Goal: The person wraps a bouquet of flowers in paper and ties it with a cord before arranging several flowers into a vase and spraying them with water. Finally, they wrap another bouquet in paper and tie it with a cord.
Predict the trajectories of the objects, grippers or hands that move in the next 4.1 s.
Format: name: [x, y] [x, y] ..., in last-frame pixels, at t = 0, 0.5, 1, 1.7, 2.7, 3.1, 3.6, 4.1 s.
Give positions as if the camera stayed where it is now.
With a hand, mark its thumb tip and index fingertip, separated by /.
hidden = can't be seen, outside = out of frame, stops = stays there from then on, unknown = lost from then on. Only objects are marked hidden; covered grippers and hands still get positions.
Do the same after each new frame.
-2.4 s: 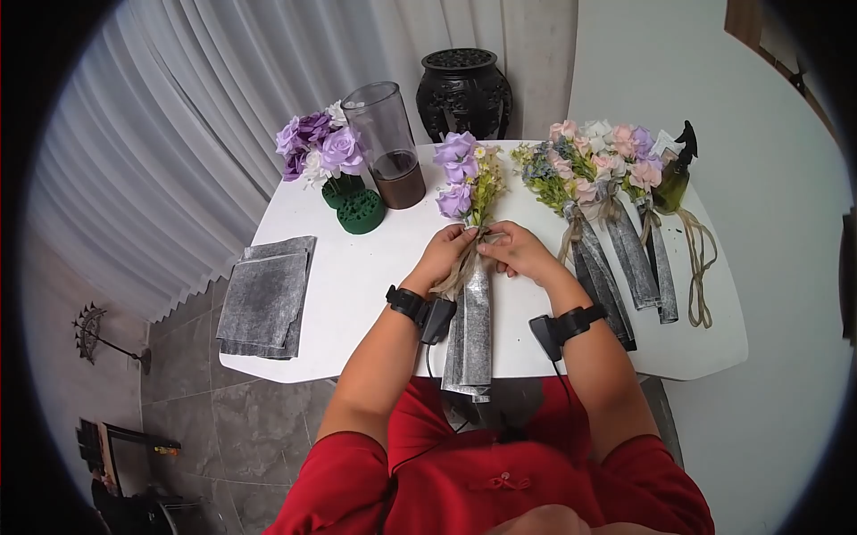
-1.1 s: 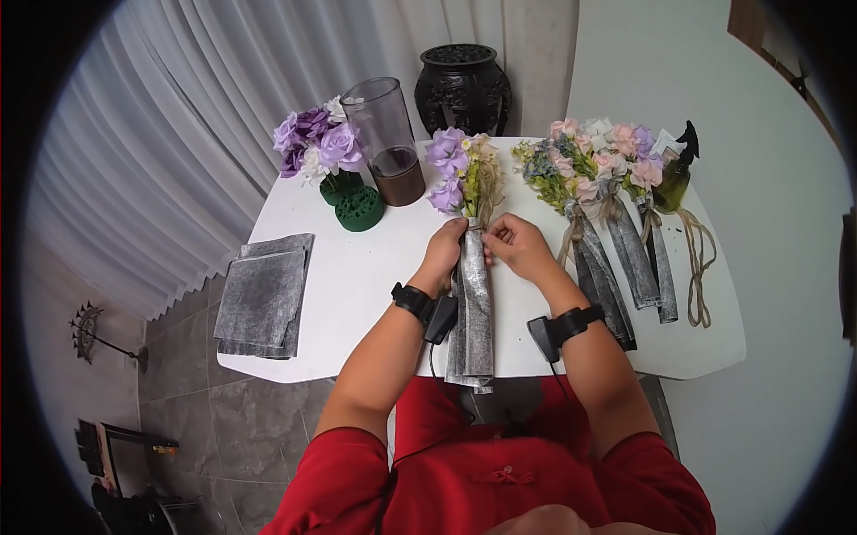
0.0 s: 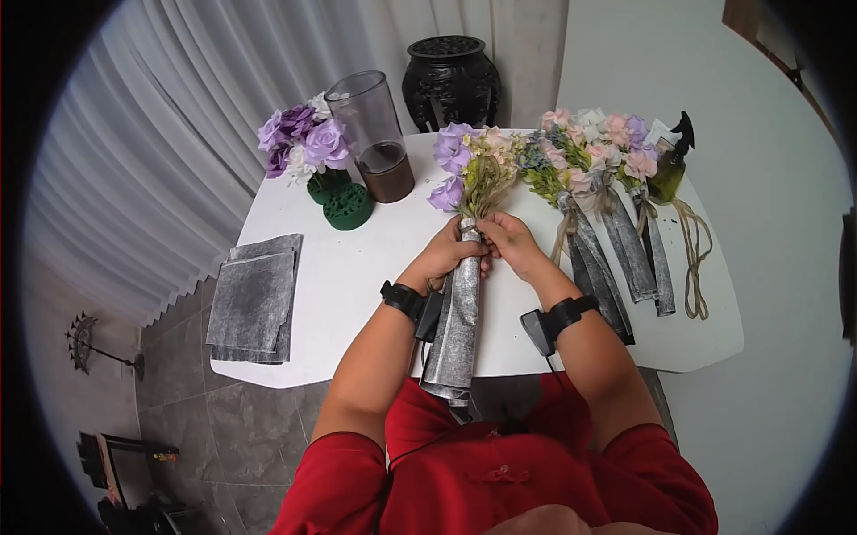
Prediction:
purple and pink rose bouquet: [470, 174] [472, 172] [468, 173] [461, 172] [454, 164] stops
silver-gray wrapping paper: [457, 314] [451, 306] [452, 303] [455, 300] [465, 299] [479, 292] [472, 295] [472, 290]
jute cord: [483, 198] [459, 223] [483, 215] [698, 207] [692, 259] stops
left hand: [487, 246]/[486, 224] [480, 239]/[486, 241] [476, 235]/[483, 224] [473, 234]/[473, 221] [453, 210]/[468, 207] [460, 211]/[469, 206] [468, 219]/[469, 206] [453, 213]/[473, 216]
right hand: [479, 221]/[476, 228] [475, 228]/[477, 231] [512, 192]/[510, 211] [725, 151]/[724, 166] [454, 234]/[471, 206] [472, 226]/[482, 206] [466, 229]/[476, 213] [495, 208]/[490, 214]

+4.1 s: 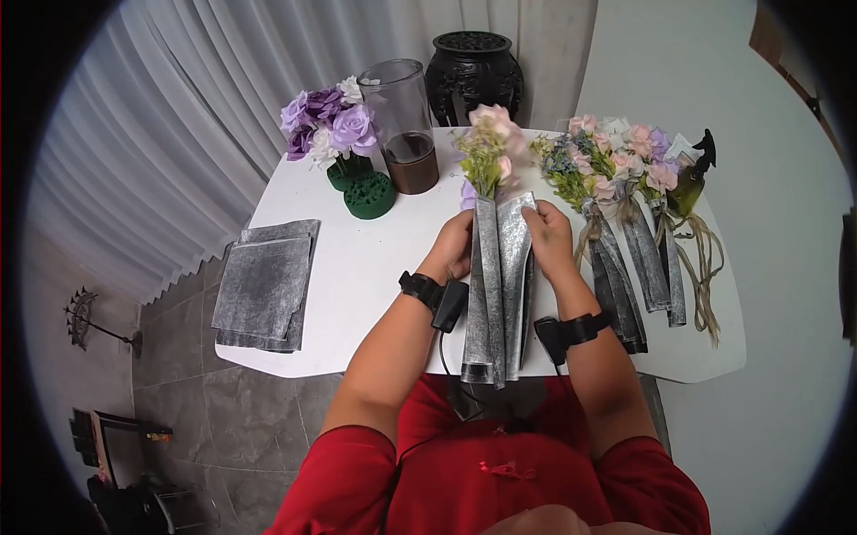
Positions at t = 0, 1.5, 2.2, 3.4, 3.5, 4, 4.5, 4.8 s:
purple and pink rose bouquet: [489, 160] [486, 175] [486, 175] [504, 173] [504, 168] [484, 102] outside outside
silver-gray wrapping paper: [495, 289] [489, 291] [483, 292] [460, 292] [451, 287] stops
left hand: [481, 210]/[501, 214] [430, 227]/[426, 198] [490, 230]/[462, 235] [499, 220]/[483, 212] [502, 218]/[485, 207] [497, 168]/[484, 139] outside outside
right hand: [524, 208]/[518, 213] [552, 225]/[549, 211] [548, 208]/[549, 210] [533, 214]/[540, 217] [526, 231]/[537, 223] [526, 244]/[534, 225] stops

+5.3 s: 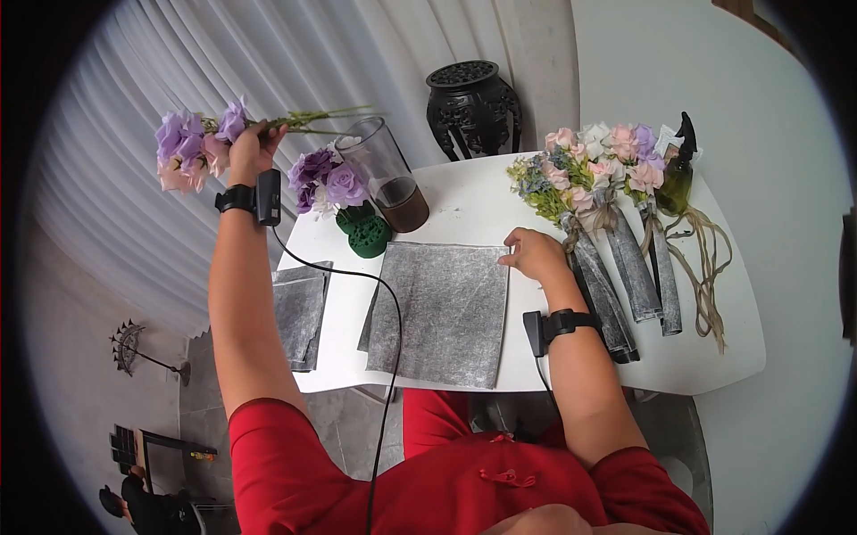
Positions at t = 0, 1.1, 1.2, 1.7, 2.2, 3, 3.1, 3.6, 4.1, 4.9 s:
purple and pink rose bouquet: [212, 142] [280, 71] [293, 74] [308, 87] [326, 88] [300, 98] [302, 95] [291, 97] [298, 96] [300, 97]
left hand: [263, 120]/[265, 123] [327, 106]/[321, 99] [342, 114]/[335, 107] [356, 121]/[343, 111] [366, 126]/[358, 110] [348, 137]/[331, 134] [348, 134]/[328, 131] [345, 134]/[332, 139] [350, 138]/[335, 136] [356, 141]/[349, 137]

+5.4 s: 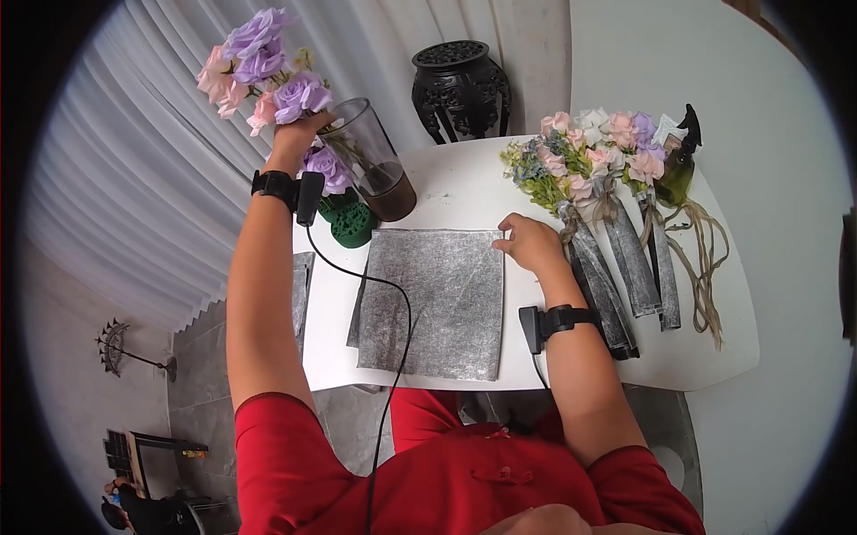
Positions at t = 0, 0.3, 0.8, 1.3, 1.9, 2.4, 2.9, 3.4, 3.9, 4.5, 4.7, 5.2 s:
purple and pink rose bouquet: [269, 79] [272, 77] [277, 79] [293, 93] [301, 70] [317, 81] [319, 88] [306, 94] stops
silver-gray wrapping paper: [433, 302] [433, 302] [433, 302] [433, 302] [433, 302] [433, 302] [433, 302] [431, 302] [467, 308] [441, 328] [346, 313] [429, 307]
left hand: [332, 113]/[325, 108] [335, 115]/[329, 112] [333, 121]/[328, 109] [306, 155]/[263, 151] [296, 67]/[273, 61] [300, 65]/[258, 63] [334, 62]/[322, 45] [379, 283]/[355, 259] [427, 254]/[439, 250] [408, 308]/[395, 262] [310, 305]/[287, 261] [382, 277]/[376, 254]
right hand: [498, 246]/[508, 230] [498, 245]/[508, 230] [498, 246]/[508, 230] [499, 245]/[508, 229] [499, 244]/[509, 228] [499, 244]/[509, 228] [500, 244]/[509, 230] [500, 238]/[508, 228] [498, 244]/[507, 232] [501, 235]/[510, 232] [499, 234]/[509, 231] [446, 273]/[439, 266]

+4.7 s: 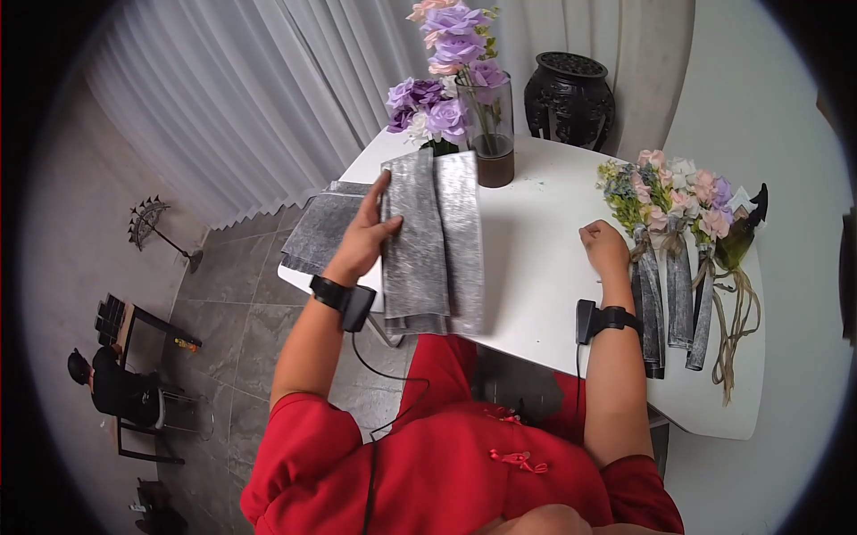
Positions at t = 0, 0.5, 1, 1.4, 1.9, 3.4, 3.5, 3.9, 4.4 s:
silver-gray wrapping paper: [433, 243] [502, 270] [518, 259] [513, 260] [484, 266] [341, 224] stops
pink and blue flower bouquet: [629, 198] [629, 198] [629, 198] [629, 198] [629, 198] [629, 198] [629, 198] [629, 198] [559, 177]
dark gray wrapping paper: [648, 308] [648, 308] [648, 308] [648, 308] [648, 308] [648, 308] [648, 308] [648, 319] [565, 294]
jute cord: [640, 246] [640, 246] [640, 246] [640, 246] [640, 246] [640, 246] [640, 246] [640, 246] [560, 228]
left hand: [404, 223]/[396, 177] [473, 226]/[471, 206] [511, 333]/[486, 250] [482, 329]/[473, 264] [412, 263]/[419, 256] [412, 228]/[413, 212] [477, 226]/[487, 217] [543, 217]/[551, 218] [535, 205]/[548, 217]
right hand: [580, 231]/[588, 233] [531, 243]/[525, 237] [538, 228]/[532, 219] [544, 228]/[539, 217] [545, 241]/[537, 228] [537, 239]/[531, 238] [544, 227]/[542, 233] [638, 266]/[656, 255] [548, 251]/[552, 254]

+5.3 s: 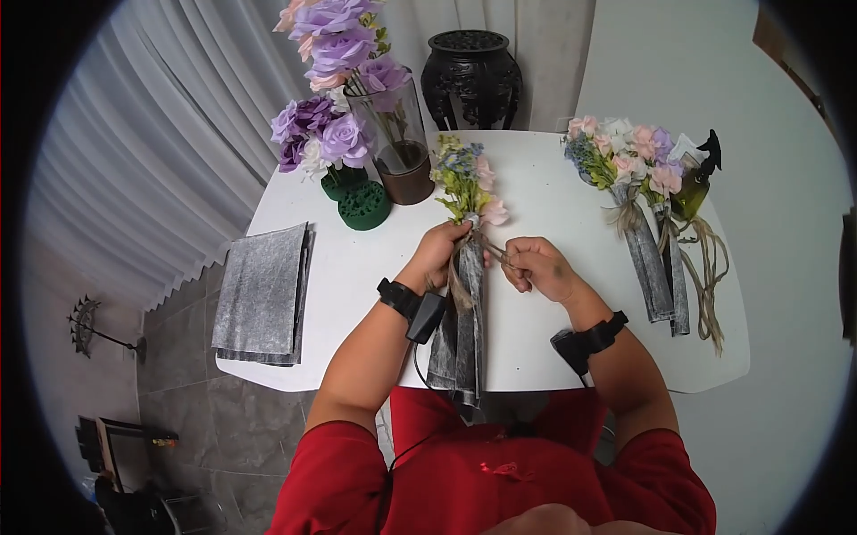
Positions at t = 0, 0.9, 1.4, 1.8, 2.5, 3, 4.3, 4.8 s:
pink and blue flower bouquet: [466, 183] [462, 178] [494, 185] [499, 188] [506, 178] [501, 166] [462, 159] [476, 164]
dark gray wrapping paper: [459, 321] [476, 316] [470, 331] [460, 333] [460, 325] [463, 315] [464, 304] [463, 304]
jute cord: [473, 247] [483, 211] [491, 227] [491, 230] [501, 222] [502, 209] [558, 207] [572, 205]
left hand: [468, 221]/[477, 234] [463, 220]/[478, 227] [480, 229]/[506, 246] [461, 210]/[512, 248] [468, 211]/[507, 251] [473, 215]/[494, 237] [476, 227]/[469, 209] [481, 224]/[479, 219]
right hand: [513, 256]/[522, 268] [542, 230]/[521, 236] [497, 250]/[501, 241] [497, 252]/[501, 249] [513, 240]/[518, 233] [529, 222]/[532, 220] [608, 190]/[602, 198] [633, 173]/[617, 180]

